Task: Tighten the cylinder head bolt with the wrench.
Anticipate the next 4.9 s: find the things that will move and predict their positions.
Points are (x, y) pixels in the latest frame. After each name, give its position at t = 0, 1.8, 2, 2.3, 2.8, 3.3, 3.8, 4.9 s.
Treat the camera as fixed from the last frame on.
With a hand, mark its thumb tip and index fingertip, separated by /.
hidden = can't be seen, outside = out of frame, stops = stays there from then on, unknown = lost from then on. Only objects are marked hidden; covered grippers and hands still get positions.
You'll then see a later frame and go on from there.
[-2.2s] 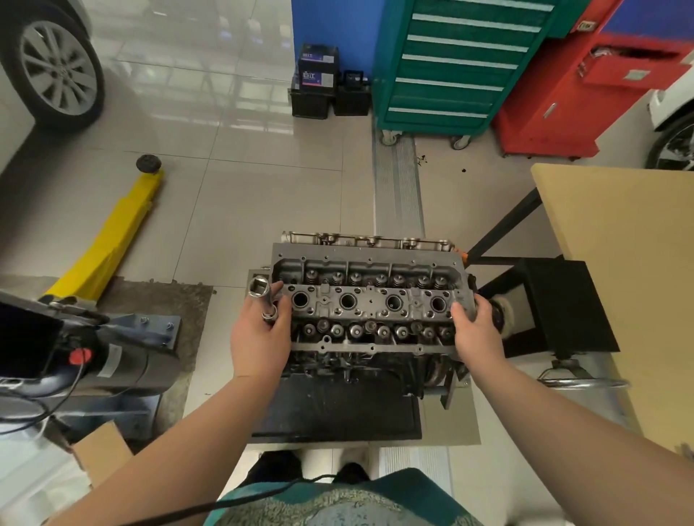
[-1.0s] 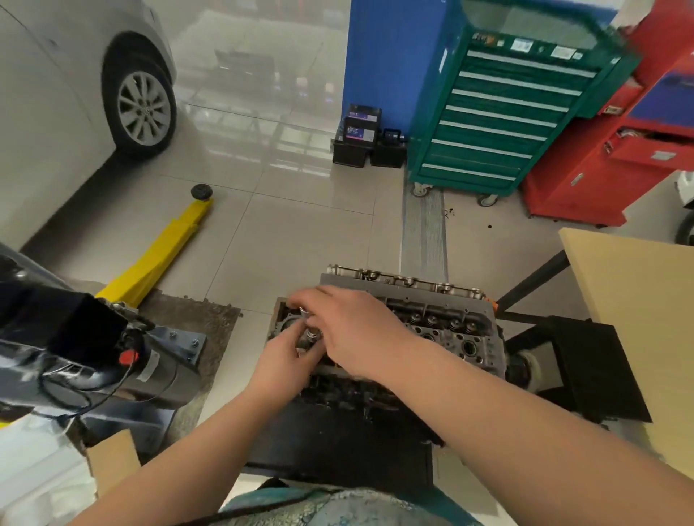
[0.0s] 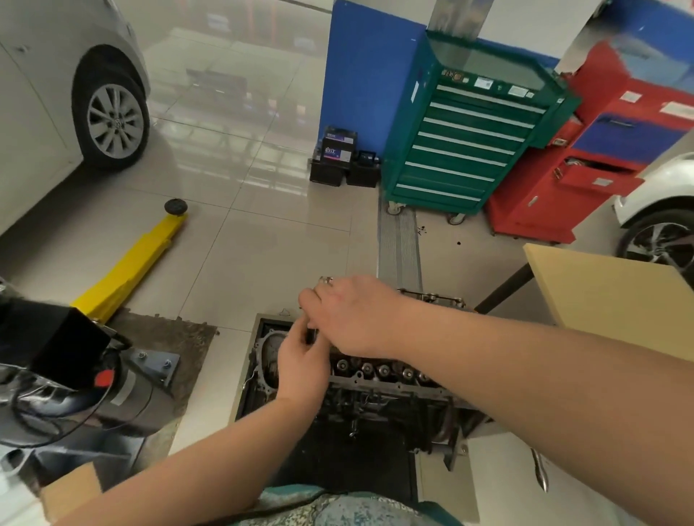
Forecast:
chrome socket wrench extension with bit: hidden (326, 314) (322, 316) (319, 313) (314, 307) (392, 321) (380, 320) (381, 321)
left hand: (331, 330)/(336, 321) (330, 331)/(337, 330) (350, 341)/(348, 341) (348, 334)/(342, 335) (326, 327)/(334, 327) (342, 386)/(331, 353) (306, 393)/(303, 363) (376, 346)/(385, 342)
right hand: (315, 313)/(314, 307) (315, 306)/(323, 296) (315, 294)/(307, 305) (304, 263)/(319, 312) (312, 298)/(311, 279) (391, 322)/(389, 293) (380, 323)/(379, 294) (368, 331)/(370, 318)

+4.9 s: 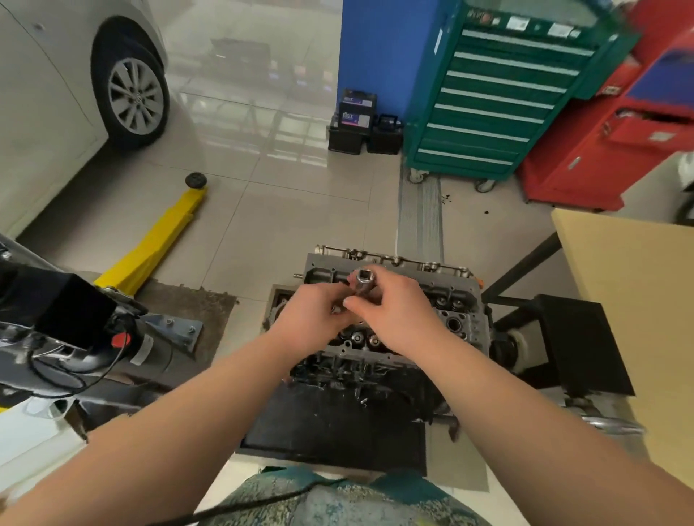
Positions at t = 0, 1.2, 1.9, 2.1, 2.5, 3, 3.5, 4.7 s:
chrome socket wrench extension with bit: (361, 289) (348, 303) (358, 303) (358, 302) (358, 301) (358, 290) (362, 292) (362, 299)
right hand: (345, 299)/(348, 285) (348, 314)/(347, 287) (356, 306)/(357, 286) (336, 298)/(363, 282) (354, 304)/(355, 284) (333, 292)/(365, 281) (357, 297)/(368, 285) (347, 301)/(356, 277)

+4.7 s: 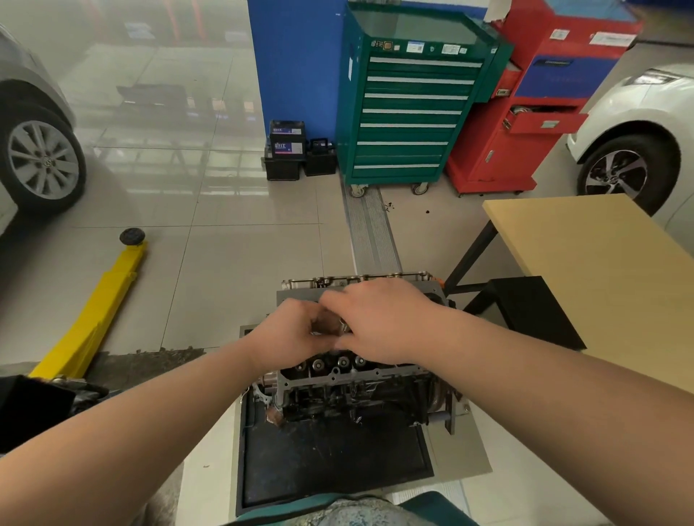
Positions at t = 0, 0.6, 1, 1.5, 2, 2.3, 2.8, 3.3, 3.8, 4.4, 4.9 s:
right hand: (331, 333)/(333, 309) (317, 330)/(345, 309) (319, 336)/(340, 306) (344, 331)/(333, 311) (333, 324)/(337, 308) (339, 331)/(334, 309) (325, 324)/(346, 311) (319, 337)/(345, 311) (328, 333)/(332, 303) (350, 328)/(330, 314) (326, 331)/(330, 318)

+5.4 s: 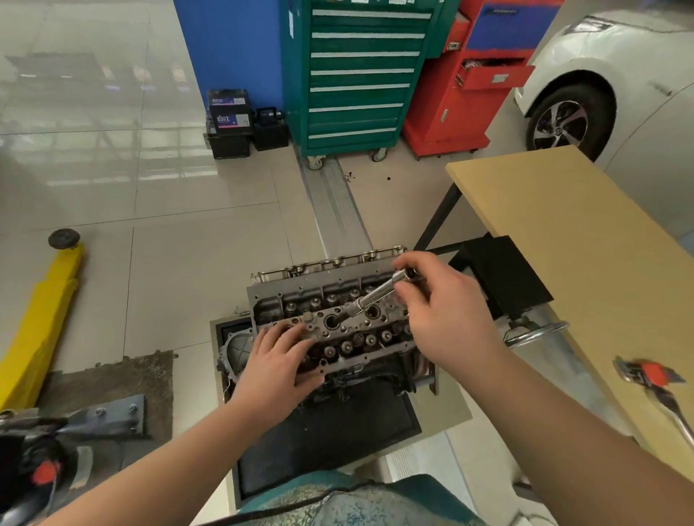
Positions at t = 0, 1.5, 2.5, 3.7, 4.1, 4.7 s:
chrome socket wrench extension with bit: (380, 293) (380, 309) (367, 312) (386, 296) (385, 302) hidden
left hand: (322, 376)/(314, 338) (347, 374)/(340, 345) (367, 333)/(372, 324) (397, 320)/(398, 315) (388, 324)/(391, 321) (391, 321)/(398, 313)
right hand: (395, 284)/(390, 261) (379, 299)/(353, 281) (379, 302)/(357, 290) (378, 304)/(392, 287) (368, 317)/(382, 285) (377, 304)/(383, 288)

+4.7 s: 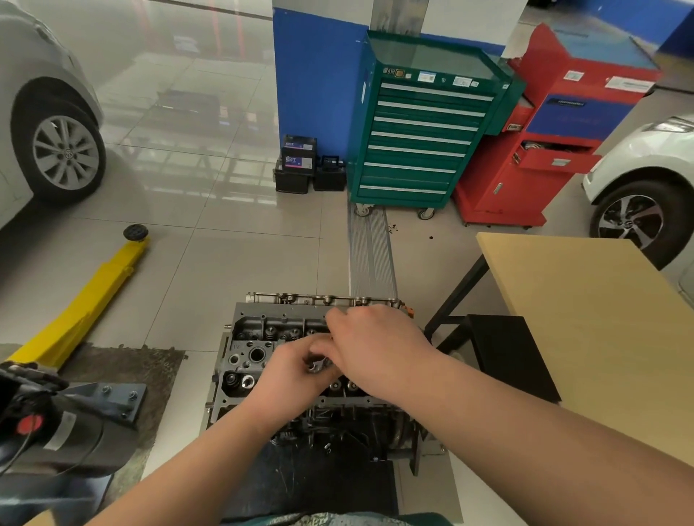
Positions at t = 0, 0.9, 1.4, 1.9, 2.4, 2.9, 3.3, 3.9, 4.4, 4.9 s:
left hand: (338, 364)/(346, 358) (341, 359)/(346, 352) (342, 356)/(344, 345) (340, 362)/(345, 351) (340, 358)/(342, 353) (336, 360)/(341, 357) (334, 358)/(336, 359) (337, 361)/(331, 354) (342, 367)/(343, 358) (329, 361)/(327, 360)
right hand: (320, 341)/(333, 328) (314, 334)/(345, 327) (335, 347)/(336, 333) (314, 359)/(323, 328) (322, 336)/(337, 326) (308, 348)/(335, 327) (318, 357)/(324, 325) (309, 350)/(331, 322) (320, 342)/(342, 328) (315, 362)/(326, 330)

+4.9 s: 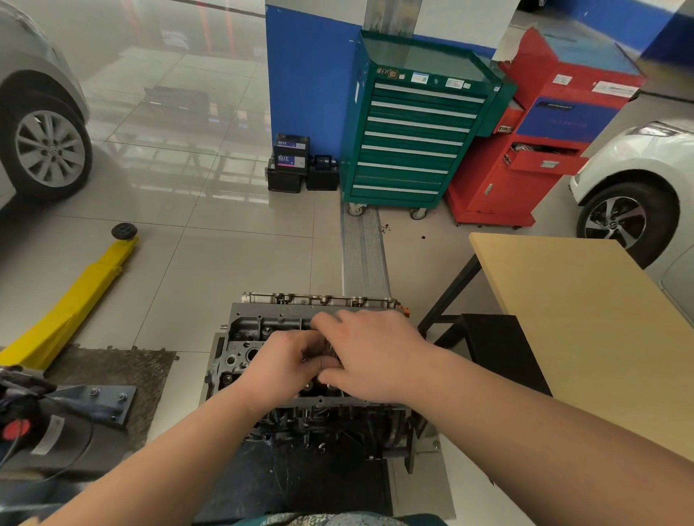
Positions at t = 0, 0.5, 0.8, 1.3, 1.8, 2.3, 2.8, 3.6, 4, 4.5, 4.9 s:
chrome socket wrench extension with bit: (329, 350) (329, 343) (332, 350) (324, 343) (326, 344) (327, 346) (322, 356) (410, 354) (403, 347) (390, 350) (389, 349)
left hand: (328, 361)/(326, 360) (335, 372)/(340, 359) (335, 365)/(342, 361) (332, 365)/(324, 366) (335, 357)/(335, 368) (328, 361)/(327, 367) (326, 369)/(328, 370) (365, 404)/(366, 373) (358, 402)/(357, 379) (356, 401)/(358, 378) (362, 399)/(362, 371)
right hand: (316, 362)/(326, 331) (326, 345)/(338, 332) (329, 349)/(334, 328) (304, 349)/(339, 336) (315, 350)/(332, 329) (312, 347)/(337, 339) (317, 346)/(325, 334) (415, 338)/(415, 328) (406, 334)/(407, 324) (395, 344)/(390, 331) (381, 338)/(389, 328)

